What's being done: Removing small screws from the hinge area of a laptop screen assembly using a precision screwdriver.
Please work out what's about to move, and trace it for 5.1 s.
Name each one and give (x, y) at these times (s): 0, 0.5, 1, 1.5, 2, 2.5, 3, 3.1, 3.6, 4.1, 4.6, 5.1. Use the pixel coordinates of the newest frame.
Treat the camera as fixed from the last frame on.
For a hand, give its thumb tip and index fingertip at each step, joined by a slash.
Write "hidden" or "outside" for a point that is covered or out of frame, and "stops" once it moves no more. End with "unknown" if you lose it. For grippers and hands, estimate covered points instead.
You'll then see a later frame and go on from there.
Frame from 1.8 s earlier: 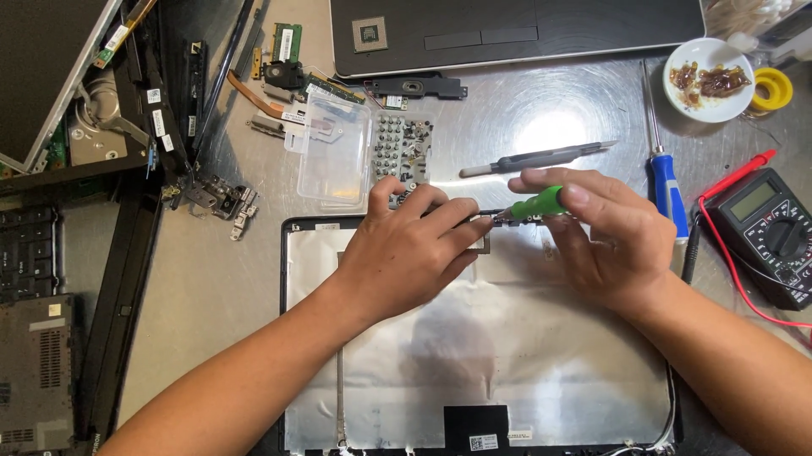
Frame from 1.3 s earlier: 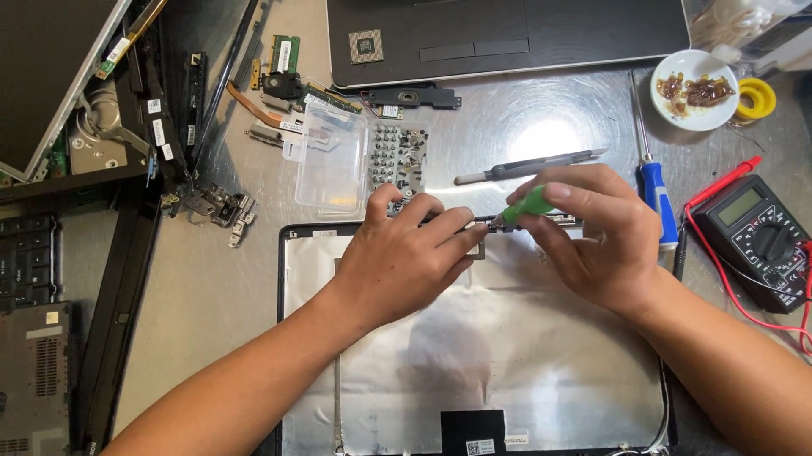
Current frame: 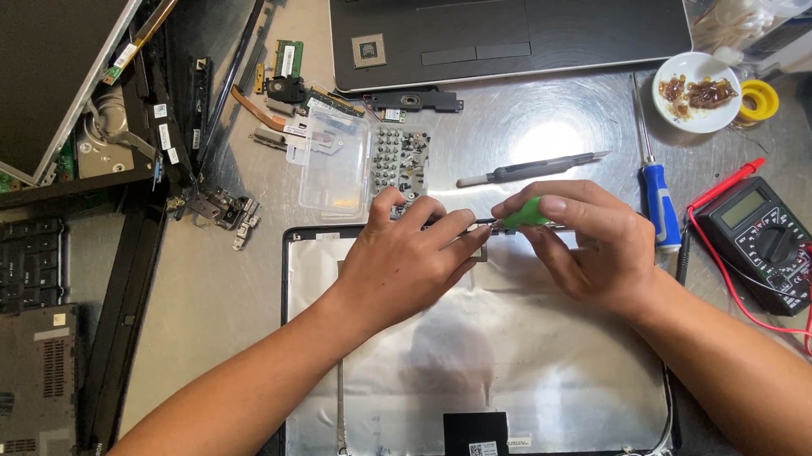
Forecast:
green precision screwdriver: (525, 215) (526, 214) (529, 212) (531, 218) (531, 218) (534, 213) (542, 222) (533, 216) (541, 218) (531, 212) stops
right hand: (530, 223)/(549, 201) (528, 220)/(554, 205) (528, 221)/(557, 201) (537, 239)/(563, 209) (539, 231)/(564, 212) (572, 224)/(572, 206) (548, 237)/(583, 224) (566, 229)/(564, 210) (546, 229)/(583, 211) (565, 216)/(565, 208) (560, 238)/(572, 205) (547, 226)/(576, 213)

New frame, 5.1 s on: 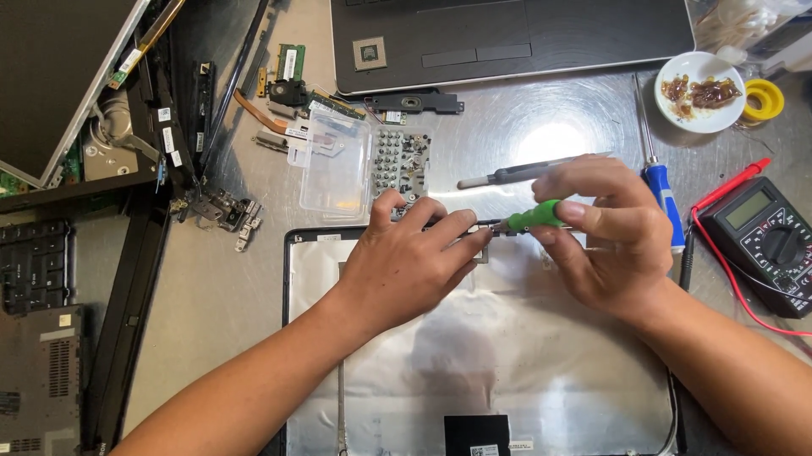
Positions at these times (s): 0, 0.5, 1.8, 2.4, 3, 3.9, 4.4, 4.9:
green precision screwdriver: (533, 218) (527, 214) (527, 213) (593, 186) (541, 244) (518, 252) (520, 264) (537, 277)
left hand: (473, 246)/(484, 231) (476, 252)/(487, 230) (463, 246)/(463, 213) (449, 229)/(451, 191) (449, 213)/(437, 227) (444, 263)/(444, 239) (339, 221)/(337, 193) (384, 207)/(362, 162)
right hand: (547, 227)/(575, 214) (559, 221)/(555, 209) (533, 223)/(557, 208) (590, 203)/(639, 164) (514, 212)/(505, 205) (498, 240)/(500, 234) (498, 251)/(486, 234) (500, 252)/(499, 244)

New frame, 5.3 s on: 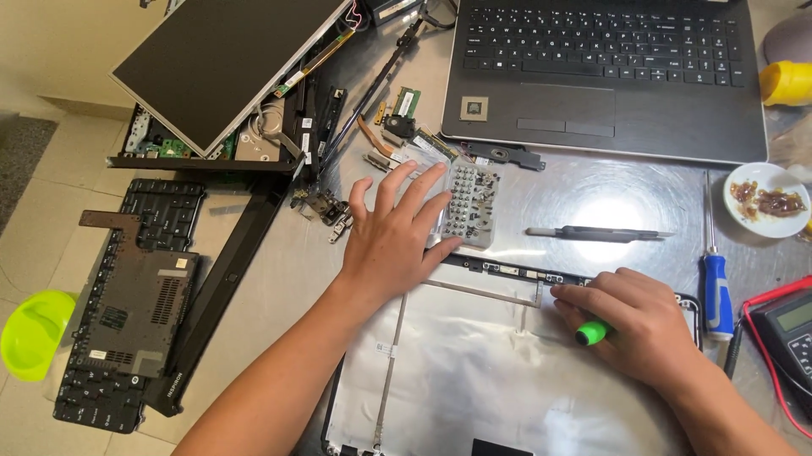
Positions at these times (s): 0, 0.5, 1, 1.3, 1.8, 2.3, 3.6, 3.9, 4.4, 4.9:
green precision screwdriver: (590, 331) (594, 332) (683, 289) (531, 211) (513, 220) (517, 222) (523, 224) (524, 224) (535, 222) (491, 213)
left hand: (460, 239)/(448, 199) (442, 221)/(446, 205) (438, 202)/(451, 184) (438, 204)/(453, 187) (433, 202)/(444, 193) (439, 211)/(443, 202) (446, 216)/(444, 211) (448, 212)/(446, 211) (451, 206)/(453, 208) (454, 211)/(447, 211)
right hand: (560, 300)/(556, 294) (556, 303)/(558, 295) (688, 245)/(657, 251) (496, 206)/(503, 207) (485, 214)/(490, 215) (486, 216)/(492, 215) (491, 213)/(497, 207) (493, 212)/(500, 207) (510, 207)/(514, 210) (467, 232)/(464, 223)

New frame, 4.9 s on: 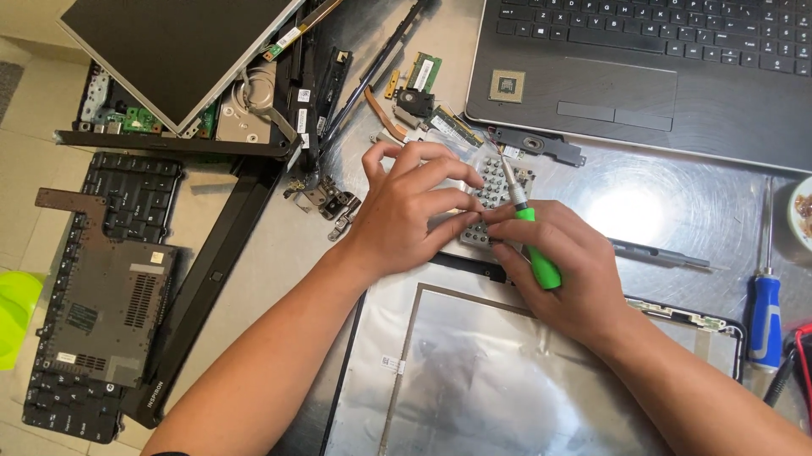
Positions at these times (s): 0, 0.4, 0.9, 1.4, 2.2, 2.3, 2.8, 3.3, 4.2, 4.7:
green precision screwdriver: (529, 225) (526, 221) (556, 209) (578, 201) (647, 186) (696, 175) outside (633, 313) (625, 345) (710, 313)
left hand: (481, 215)/(472, 215) (476, 211)/(469, 216) (475, 209)/(467, 213) (470, 208)/(461, 217) (469, 199)/(459, 205) (470, 194)/(463, 201) (547, 339)/(539, 305) (545, 310)/(553, 296) (517, 285)/(526, 276) (512, 286)/(556, 292)
right hand: (498, 245)/(495, 235) (493, 248)/(495, 231) (513, 232)/(523, 217) (544, 219)/(546, 198) (624, 194)/(635, 168) (658, 172)/(684, 148) outside (602, 325)/(601, 305) (584, 366)/(600, 351) (649, 316)/(683, 296)

